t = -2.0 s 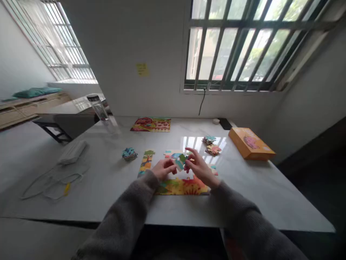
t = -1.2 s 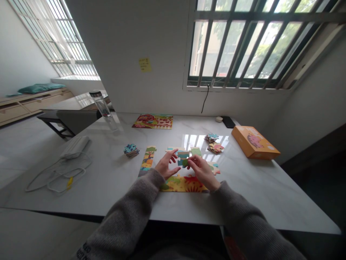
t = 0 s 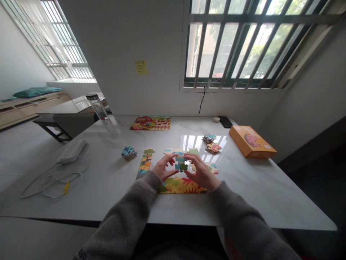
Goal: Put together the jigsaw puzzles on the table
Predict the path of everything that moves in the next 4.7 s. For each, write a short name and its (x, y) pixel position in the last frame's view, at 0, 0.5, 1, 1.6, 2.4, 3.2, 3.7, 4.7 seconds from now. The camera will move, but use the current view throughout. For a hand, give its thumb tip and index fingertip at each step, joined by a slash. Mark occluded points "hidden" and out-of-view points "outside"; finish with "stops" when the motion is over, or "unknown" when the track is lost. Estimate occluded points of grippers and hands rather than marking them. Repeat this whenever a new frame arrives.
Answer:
cream, green and coral puzzle piece: (212, 168) (212, 168) (212, 168) (212, 168) (180, 169) (177, 166) (175, 168) (159, 151)
left hand: (179, 171)/(178, 155) (176, 168)/(175, 152) (176, 169)/(180, 167) (176, 169)/(179, 167) (178, 166)/(179, 161) (176, 162)/(174, 157) (154, 156)/(157, 153) (147, 157)/(153, 154)
right hand: (186, 170)/(183, 157) (188, 166)/(186, 155) (187, 169)/(184, 165) (212, 173)/(211, 166) (183, 166)/(183, 164) (181, 173)/(178, 158) (179, 175)/(176, 164) (162, 154)/(160, 149)

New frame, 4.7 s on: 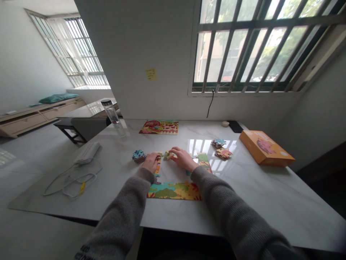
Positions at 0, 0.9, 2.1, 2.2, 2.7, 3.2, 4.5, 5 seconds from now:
left hand: (156, 161)/(161, 157) (158, 160)/(163, 157) (158, 161)/(162, 157) (159, 161)/(162, 158) (164, 166)/(168, 159) (164, 166)/(168, 159) (164, 167)/(168, 159) (169, 164)/(170, 161)
right hand: (171, 158)/(168, 153) (168, 158)/(165, 155) (192, 164)/(188, 161) (190, 163)/(188, 161) (180, 161)/(178, 157) (181, 161)/(178, 155) (187, 159)/(184, 153) (189, 161)/(182, 151)

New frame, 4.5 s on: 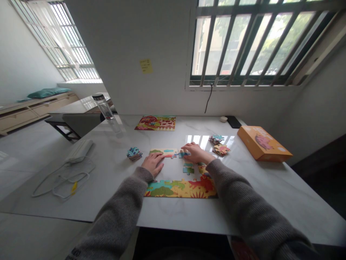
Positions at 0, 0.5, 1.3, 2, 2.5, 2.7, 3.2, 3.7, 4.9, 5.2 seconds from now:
green and teal puzzle piece: (189, 169) (189, 169) (189, 169) (187, 168) (187, 169) (187, 168) (186, 164) (196, 155) stops
left hand: (161, 164)/(165, 156) (166, 161)/(167, 158) (176, 160)/(177, 153) (175, 161)/(176, 153) (183, 174)/(186, 164) (183, 173)/(185, 166) (180, 169)/(180, 166) (179, 164)/(180, 156) (191, 158)/(191, 151) (191, 160)/(192, 152)
right hand: (184, 156)/(181, 149) (186, 158)/(179, 148) (183, 157)/(178, 153) (191, 174)/(185, 161) (191, 173)/(184, 163) (190, 173)/(187, 166) (188, 172)/(185, 164) (194, 158)/(191, 154) (199, 158)/(196, 156) (198, 159)/(195, 156)

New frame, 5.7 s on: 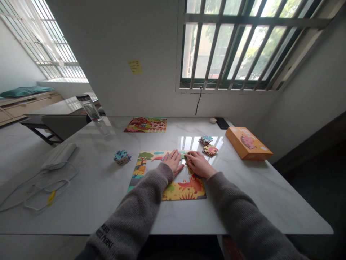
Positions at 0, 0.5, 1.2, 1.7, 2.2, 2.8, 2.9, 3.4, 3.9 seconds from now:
left hand: (183, 164)/(180, 154) (184, 166)/(181, 155) (185, 167)/(181, 156) (184, 166)/(183, 155) (158, 160)/(157, 152) (155, 164)/(155, 156) (152, 168)/(153, 158) (168, 187)/(169, 169) (154, 174)/(151, 159)
right hand: (187, 161)/(184, 156) (186, 161)/(183, 154) (187, 161)/(186, 156) (186, 160)/(183, 154) (184, 163)/(184, 153) (181, 172)/(180, 159) (179, 178)/(178, 163) (178, 183)/(178, 167) (179, 183)/(178, 167)

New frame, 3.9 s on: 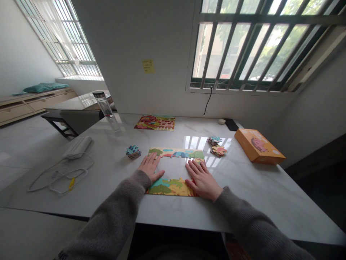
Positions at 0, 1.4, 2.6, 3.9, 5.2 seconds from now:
red lion puzzle piece: (218, 150) (218, 150) (183, 165) (187, 169) (189, 161)
stack of orange puzzle pieces: (218, 152) (218, 152) (217, 152) (220, 162) (220, 162)
left hand: (162, 171)/(160, 156) (163, 165)/(165, 158) (182, 160)/(181, 156) (186, 164)/(185, 161) (188, 167)/(186, 154)
right hand: (186, 180)/(186, 165) (216, 153)/(218, 151) (216, 154)/(218, 151) (195, 165)/(192, 157) (196, 162)/(193, 155)

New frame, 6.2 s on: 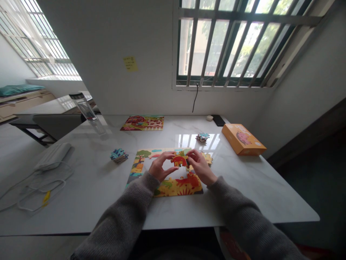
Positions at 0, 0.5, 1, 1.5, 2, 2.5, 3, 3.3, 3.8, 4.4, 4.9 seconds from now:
red lion puzzle piece: (180, 161) (178, 165) (179, 167) (182, 175) stops
blue and yellow puzzle piece: hidden (207, 155) (207, 156) (207, 156) (207, 156) (207, 156) (206, 156) (207, 158) (206, 157) (208, 154) (184, 165)
left hand: (178, 167)/(175, 156) (177, 170)/(176, 161) (178, 172)/(175, 166) (174, 171)/(177, 171) (178, 179)/(178, 173) (177, 177)/(179, 174) (177, 175)/(179, 175) (177, 175)/(178, 174) (176, 174)/(179, 173) (176, 174)/(179, 172) (181, 174)/(181, 161)
right hand: (187, 156)/(188, 156) (212, 153)/(208, 150) (186, 169)/(182, 162) (184, 179)/(183, 171) (185, 178)/(183, 173) (185, 176)/(182, 174) (203, 159)/(201, 153) (207, 162)/(204, 158) (211, 161)/(206, 157) (212, 158)/(210, 156) (188, 163)/(187, 159)

